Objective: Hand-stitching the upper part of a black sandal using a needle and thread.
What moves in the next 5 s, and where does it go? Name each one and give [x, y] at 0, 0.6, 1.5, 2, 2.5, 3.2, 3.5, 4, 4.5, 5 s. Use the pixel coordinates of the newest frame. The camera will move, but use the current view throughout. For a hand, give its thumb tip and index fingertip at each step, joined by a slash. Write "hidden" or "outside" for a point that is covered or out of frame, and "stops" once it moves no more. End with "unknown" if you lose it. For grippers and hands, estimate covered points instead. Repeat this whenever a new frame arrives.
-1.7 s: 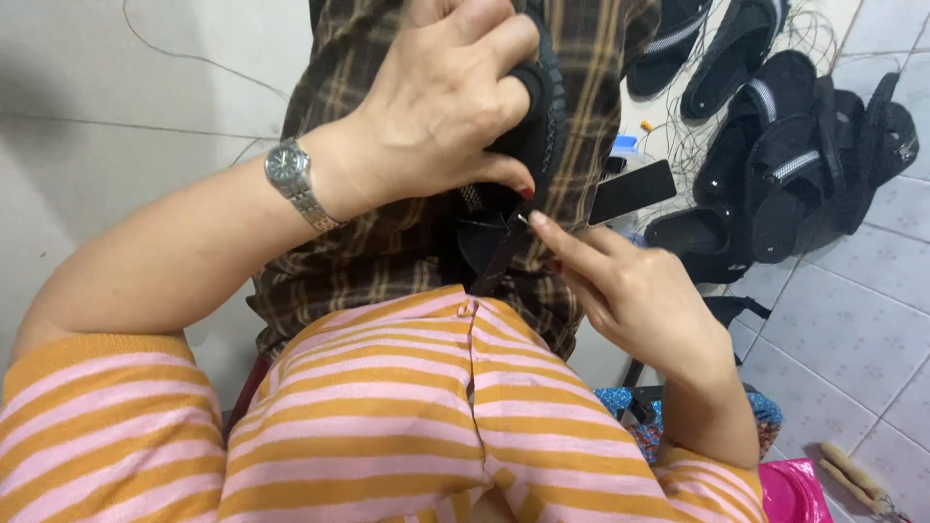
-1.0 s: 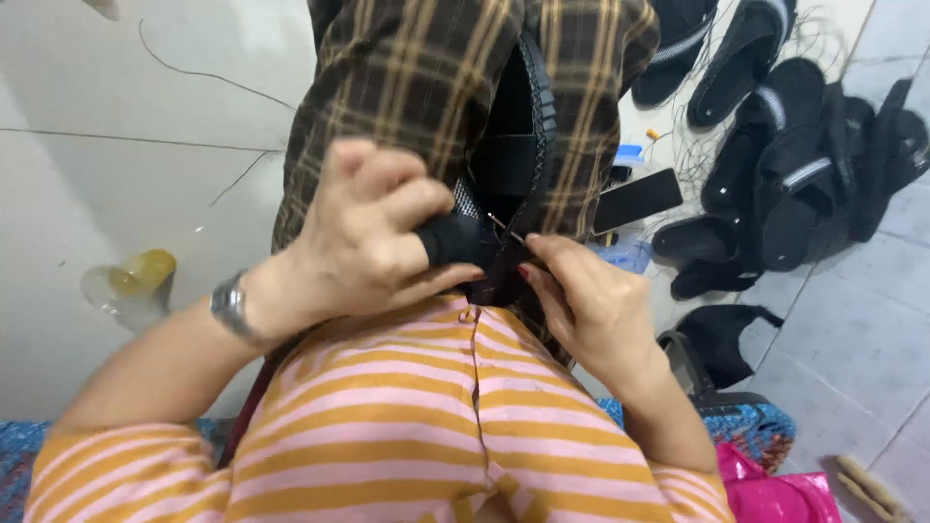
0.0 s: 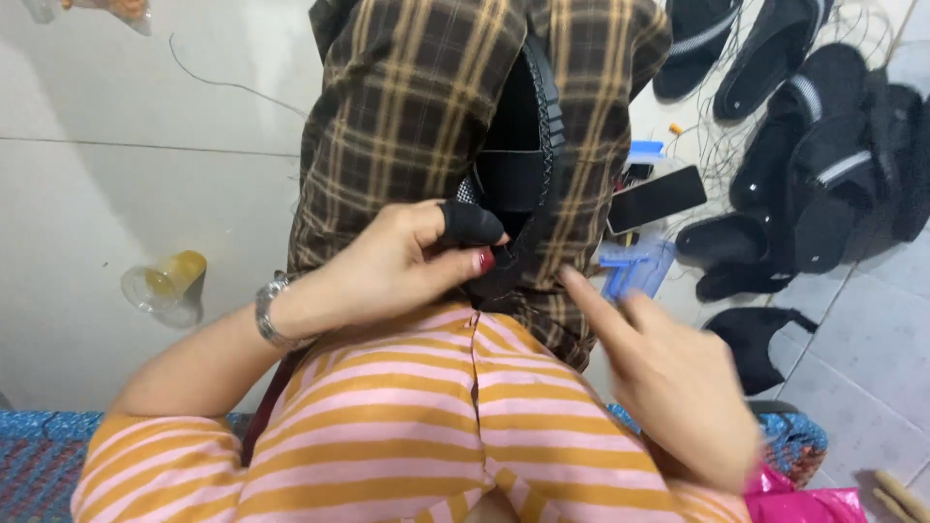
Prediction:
black sandal with patterned strap: [514, 171] [514, 171] [514, 171] [514, 171] [514, 171] [514, 171] [514, 171] [505, 171] [481, 201] [498, 180]
wooden-handled stitching needle (awl): [551, 274] [585, 295] [614, 267] hidden hidden [582, 261] [594, 229] [556, 219] [519, 217] [547, 240]
black stitching thread: [506, 250] [506, 260] [489, 235] [486, 259] [404, 185] [498, 248] [435, 202] [430, 184] [453, 231] [478, 282]
left hand: [489, 261]/[501, 238] [503, 260]/[489, 183] [457, 234]/[463, 221] [454, 272]/[491, 195] [318, 140]/[289, 122] [484, 156]/[513, 174] [386, 180]/[367, 194] [473, 250]/[478, 244] [428, 283]/[455, 247] [456, 292]/[489, 218]
right hand: [606, 323]/[570, 265] [538, 289]/[546, 283] [582, 271]/[572, 277] [545, 260]/[554, 263] unknown

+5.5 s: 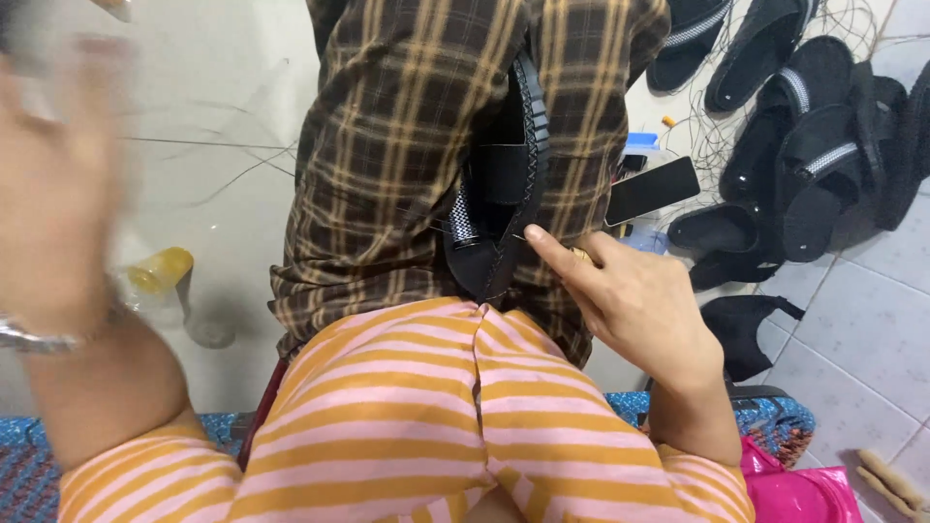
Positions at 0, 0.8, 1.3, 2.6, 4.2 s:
black sandal with patterned strap: [503, 177] [520, 179] [522, 171] [511, 166] [511, 166]
wooden-handled stitching needle (awl): [575, 256] [590, 251] [545, 240] hidden hidden
black stitching thread: [487, 263] [489, 238] [489, 238] [521, 241] [446, 209]
right hand: [565, 273]/[535, 233] [582, 283]/[543, 224] [564, 273]/[540, 229] [610, 309]/[569, 250] [688, 257]/[712, 276]

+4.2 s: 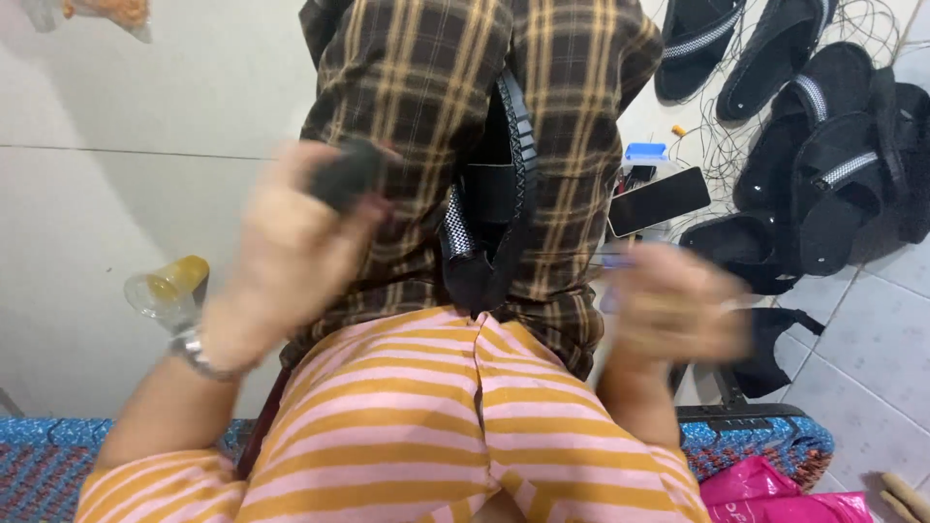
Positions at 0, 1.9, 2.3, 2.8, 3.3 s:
black sandal with patterned strap: [491, 195] [491, 195] [511, 191] [513, 195] [499, 200]
wooden-handled stitching needle (awl): hidden [580, 266] [582, 276] [553, 256] [536, 266]
black stitching thread: [436, 232] [427, 246] [488, 254] [488, 254] hidden
left hand: [358, 199]/[345, 160] [146, 64]/[96, 78] [521, 227]/[481, 163] [533, 230]/[488, 159] [488, 271]/[435, 235]
right hand: [683, 282]/[709, 301] [580, 284]/[536, 246] [588, 316]/[542, 245] [584, 303]/[549, 245] [546, 298]/[539, 252]

